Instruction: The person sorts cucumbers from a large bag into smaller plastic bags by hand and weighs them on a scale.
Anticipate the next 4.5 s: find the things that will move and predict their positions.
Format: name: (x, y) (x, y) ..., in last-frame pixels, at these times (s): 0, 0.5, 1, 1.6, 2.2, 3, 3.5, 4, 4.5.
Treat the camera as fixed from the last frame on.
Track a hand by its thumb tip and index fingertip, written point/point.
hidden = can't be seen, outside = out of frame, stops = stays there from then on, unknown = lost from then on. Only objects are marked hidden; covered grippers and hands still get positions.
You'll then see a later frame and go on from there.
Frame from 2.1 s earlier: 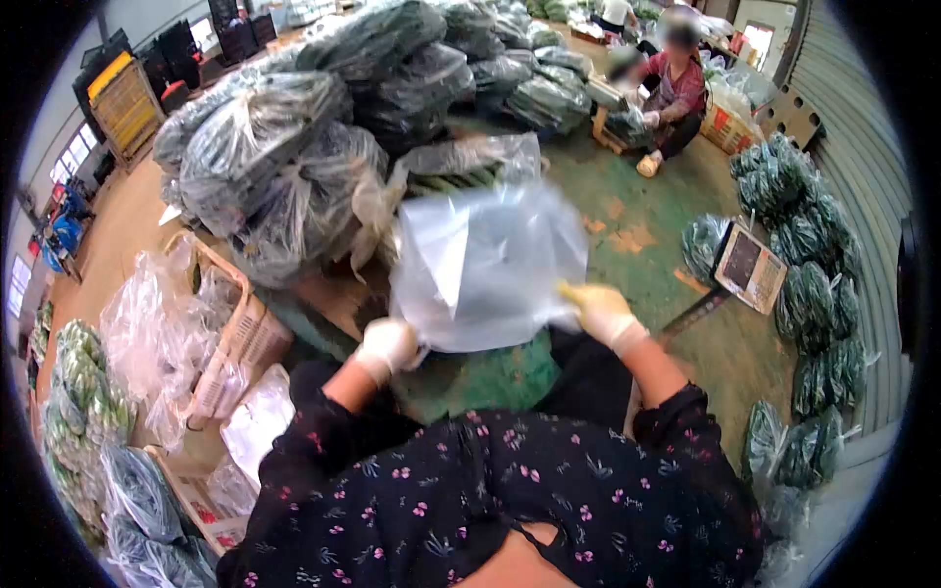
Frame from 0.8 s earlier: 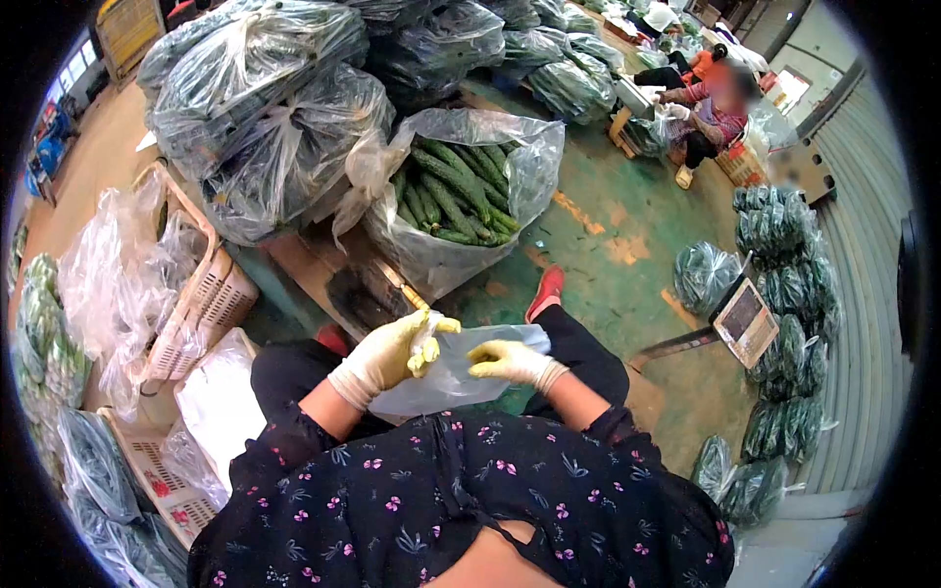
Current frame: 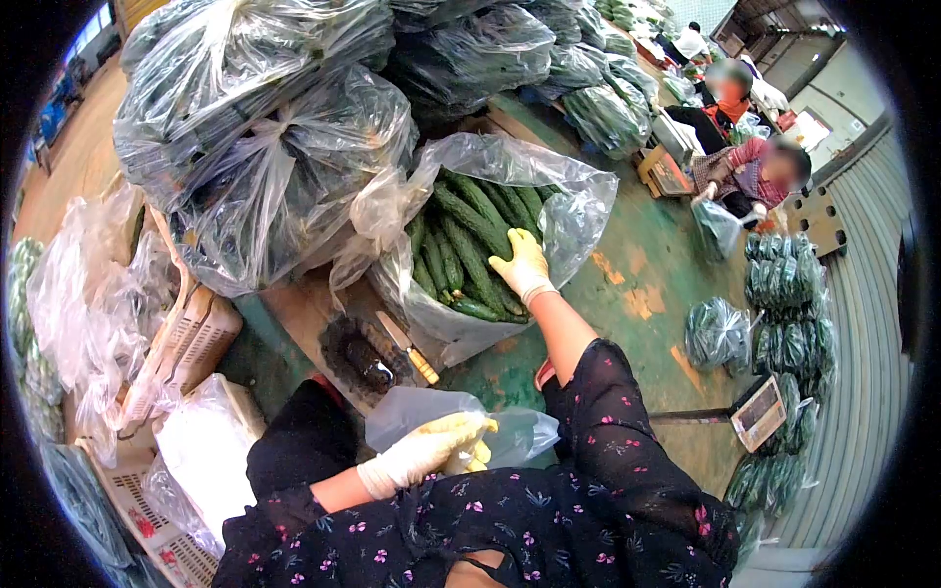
small clear plastic bag: (459, 426) (433, 408) (447, 419) (459, 456) (439, 435) stops
small clear plastic bag: hidden hidden hidden hidden (245, 512) (221, 497) (194, 577) (245, 533) (417, 481)
pair of long green cucumbers: (478, 215) (478, 203) (548, 285) (670, 336) (544, 227) (485, 231) (495, 224) stops
left hand: (477, 419)/(494, 427) (446, 400)/(464, 402) (466, 421)/(481, 412) (482, 467)/(482, 465) (219, 494)/(218, 489) (177, 500)/(180, 508) (211, 553)/(224, 552) (234, 509)/(230, 489) (156, 500)/(162, 492)
right hand: (494, 256)/(513, 224) (482, 235)/(498, 201) (565, 322)/(537, 305) (667, 430)/(654, 357) (538, 272)/(540, 255) (464, 277)/(465, 242) outside/(207, 550) (271, 587)/(265, 576) (584, 501)/(587, 535)

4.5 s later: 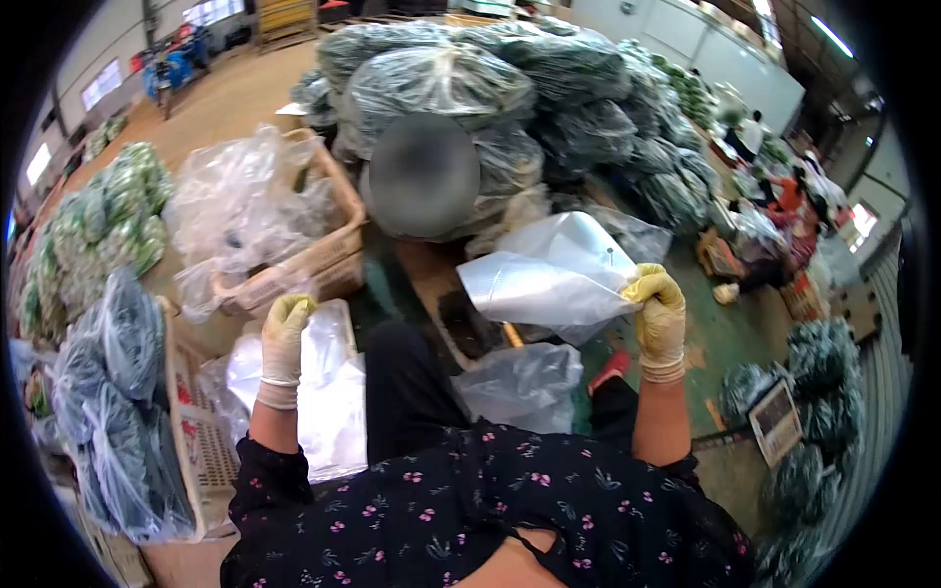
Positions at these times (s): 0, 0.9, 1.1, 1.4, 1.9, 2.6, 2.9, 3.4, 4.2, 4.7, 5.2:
small clear plastic bag: (551, 275) (615, 373) (616, 351) (603, 356) (558, 365) (612, 347) (593, 361) (633, 357) (567, 385) (563, 355) (573, 360)
pair of long green cucumbers: hidden hidden hidden hidden hidden hidden hidden hidden hidden (570, 234) (626, 232)
left hand: (303, 300)/(310, 300) (612, 337)/(618, 350) (593, 290)/(601, 300) (579, 344)/(580, 342) (584, 349)/(583, 352) (542, 270)/(535, 280) (566, 308)/(580, 298) (546, 424)/(547, 415) (544, 331)/(550, 357) (561, 324)/(573, 346) (559, 323)/(580, 343)
right hand: (633, 293)/(636, 294) (678, 399)/(686, 397) (684, 385)/(684, 381) (673, 369)/(670, 365) (601, 370)/(602, 362) (673, 397)/(691, 380) (651, 342)/(646, 319) (705, 388)/(707, 372) (613, 384)/(604, 375) (569, 257)/(588, 250) (590, 257)/(593, 255)

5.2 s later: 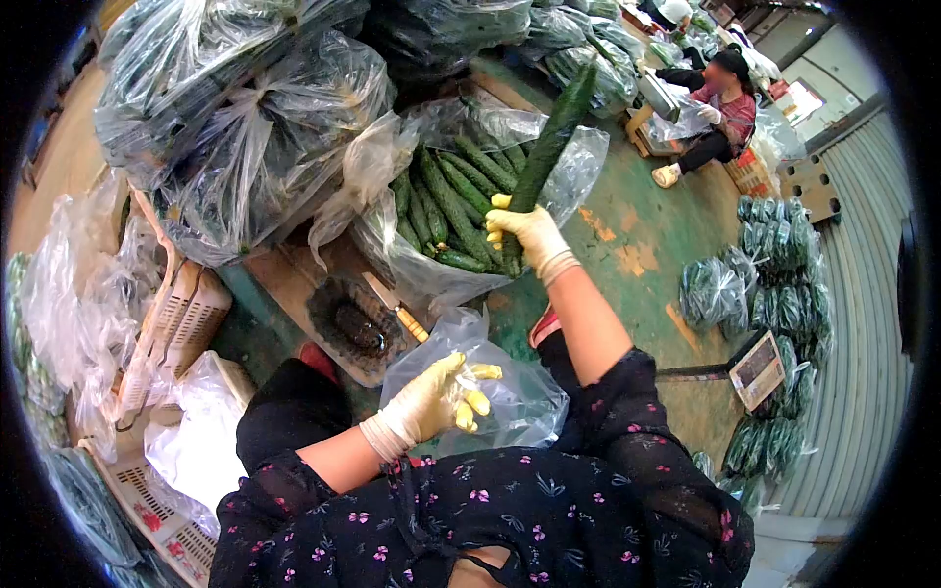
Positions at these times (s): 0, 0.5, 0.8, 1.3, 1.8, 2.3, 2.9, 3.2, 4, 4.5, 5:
small clear plastic bag: (493, 390) (470, 369) (496, 383) (533, 462) (528, 489) (523, 412) (527, 378) (525, 377) (518, 398) (510, 396) (508, 399)
pair of long green cucumbers: (544, 159) (432, 174) (470, 174) (713, 409) (496, 413) (504, 390) (499, 362) (502, 383) (498, 412) (495, 406) (490, 414)
long green cucumber: hidden hidden hidden (521, 193) (521, 193) (521, 193) (509, 174) (538, 168) (488, 386) (506, 399) (497, 406)
left hand: (458, 351)/(498, 372) (452, 349)/(488, 368) (467, 359)/(493, 362) (470, 375)/(516, 359) (385, 439)/(449, 419) (453, 351)/(476, 363) (447, 328)/(473, 341) (453, 326)/(480, 339) (428, 322)/(462, 332) (437, 324)/(465, 333) (442, 329)/(463, 332)
right hand: (491, 213)/(495, 202) (441, 226)/(459, 213) (473, 224)/(473, 204) (621, 463)/(646, 359) (549, 423)/(541, 384) (551, 425)/(548, 390) (522, 221)/(541, 198) (557, 236)/(549, 223) (531, 398)/(534, 391) (530, 365)/(521, 374) (486, 249)/(477, 214)

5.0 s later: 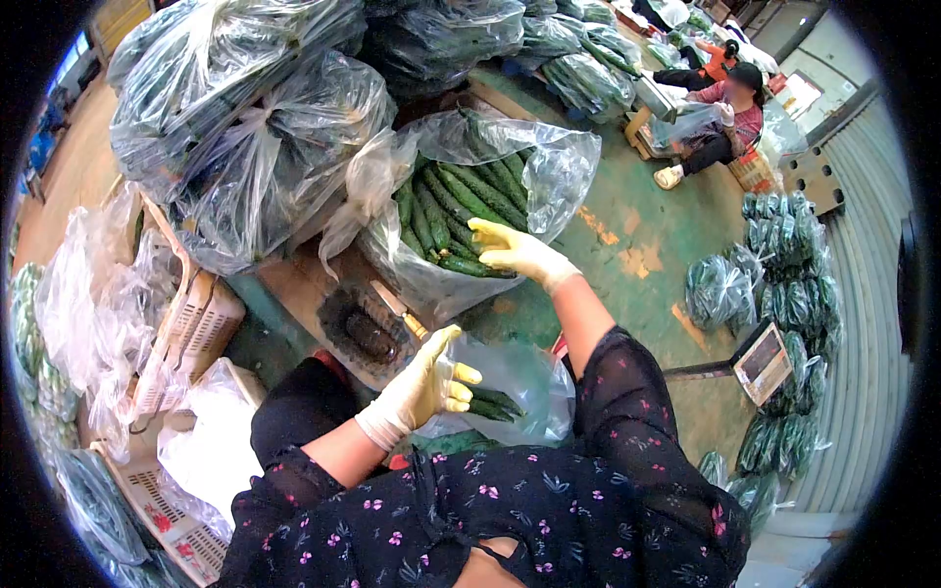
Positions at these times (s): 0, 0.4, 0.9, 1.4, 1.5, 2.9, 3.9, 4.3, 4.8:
small clear plastic bag: (507, 394) (483, 363) (497, 354) (508, 394) (509, 399) (490, 417) (494, 411) (497, 395) (473, 367)
pair of long green cucumbers: (490, 409) (476, 380) (475, 375) (490, 410) (493, 416) hidden (490, 422) (477, 414) hidden
long green cucumber: (493, 397) (474, 357) hidden hidden hidden hidden hidden hidden hidden
long green cucumber: (497, 184) (501, 177) (514, 168) (583, 240) (589, 268) (528, 397) (530, 348) (481, 386) hidden
long green cucumber: hidden hidden hidden hidden hidden hidden hidden (448, 212) (430, 210)
left hand: (442, 327)/(463, 331) (428, 331)/(452, 334) (424, 324)/(448, 328) (424, 321)/(456, 335) (429, 320)/(459, 334) (411, 313)/(441, 339) (432, 328)/(465, 340) (413, 329)/(453, 342) (421, 331)/(457, 337)
right hand: (483, 253)/(475, 220) (505, 210)/(501, 192) (526, 173)/(509, 171) (599, 263)/(561, 242) (600, 292)/(563, 268) (596, 431)/(586, 443) (527, 387)/(521, 362) (502, 397)/(504, 376) (431, 219)/(444, 220)

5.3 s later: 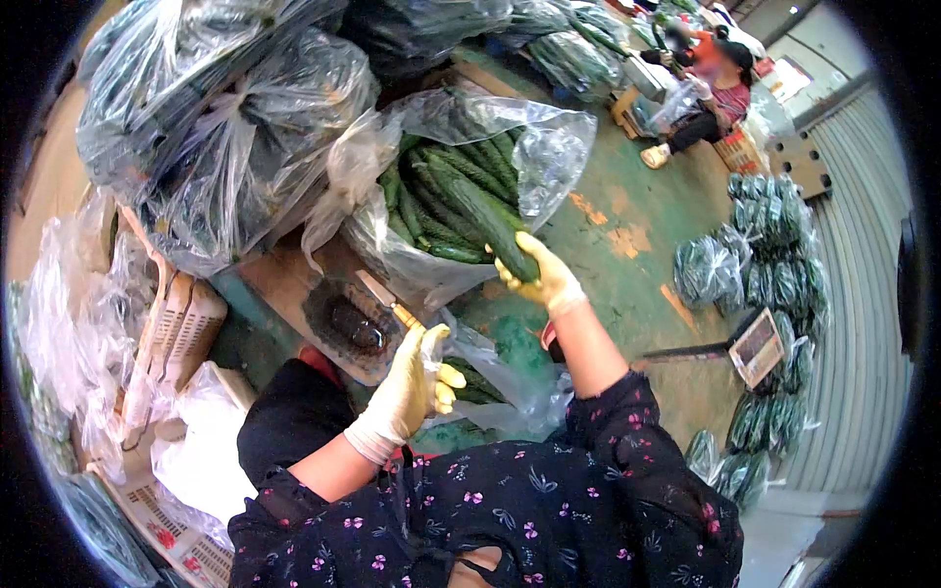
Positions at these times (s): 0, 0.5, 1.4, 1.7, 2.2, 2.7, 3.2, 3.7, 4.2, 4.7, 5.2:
small clear plastic bag: (500, 382) (508, 408) (500, 381) (509, 376) (508, 383) (504, 388) (501, 378) (501, 356) (502, 372) (508, 383) (504, 392)
long green cucumber: (482, 215) (518, 368) (509, 383) (503, 383) (511, 396) (498, 402) hidden hidden hidden hidden hidden
long green cucumber: hidden (478, 220) (456, 201) (462, 195) (551, 201) (568, 291) (507, 388) (489, 318) (492, 348) (491, 389) (520, 419)
long green cucumber: hidden hidden hidden hidden (474, 197) (474, 197) (474, 197) (474, 197) (468, 191) (516, 189) (535, 249)
right hand: (519, 231)/(495, 244) (477, 393)/(465, 361) (480, 248)/(489, 235) (512, 212)/(505, 223) (559, 263)/(531, 247) (508, 338)/(487, 306) (514, 350)/(505, 343) (545, 184)/(563, 165) (476, 241)/(495, 228) (562, 220)/(526, 228) (560, 268)/(511, 269)

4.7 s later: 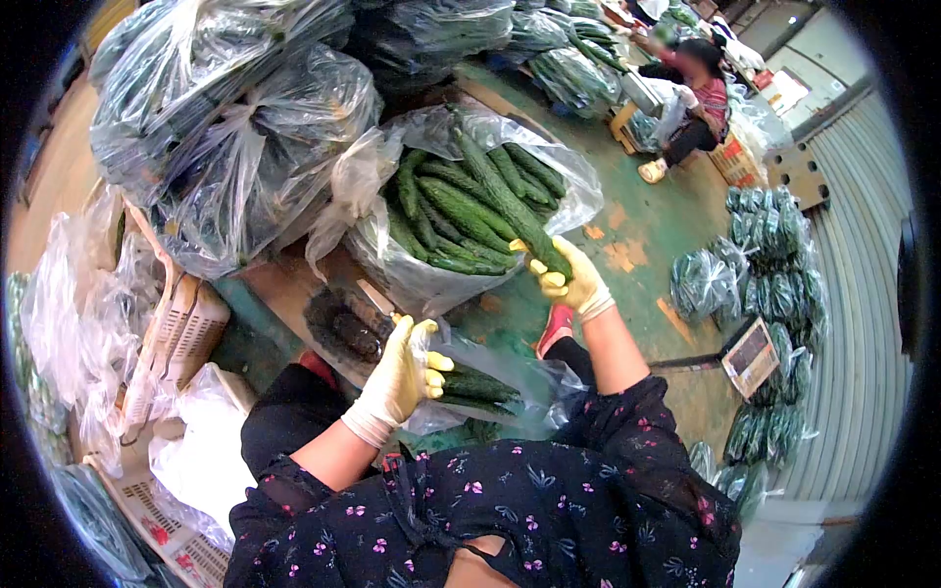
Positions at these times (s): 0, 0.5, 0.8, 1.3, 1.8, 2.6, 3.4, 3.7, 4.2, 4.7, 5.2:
small clear plastic bag: (500, 387) (496, 396) (485, 397) (495, 387) (492, 374) (483, 344) (485, 360) (491, 364) (483, 349) (490, 347) (492, 340)
long green cucumber: (510, 203) (528, 260) (529, 295) (470, 385) (495, 380) (485, 354) (470, 368) (486, 372) (479, 354) stops
long green cucumber: hidden hidden hidden hidden (472, 204) (472, 204) (489, 196) (466, 209) (446, 201) stops
left hand: (405, 312)/(436, 327) (403, 312)/(439, 329) (398, 312)/(434, 328) (381, 307)/(421, 321) (401, 313)/(434, 325) (394, 309)/(430, 320) (399, 319)/(436, 329) (401, 317)/(440, 329) stops
right hand: (553, 233)/(519, 240) (551, 278)/(504, 279) (497, 366)/(473, 335) (519, 389)/(508, 372) (519, 215)/(517, 208) (475, 152)/(472, 143) (544, 226)/(537, 234) (512, 225)/(497, 236) (528, 219)/(533, 207) (493, 171)/(494, 180) (540, 164)/(534, 156)

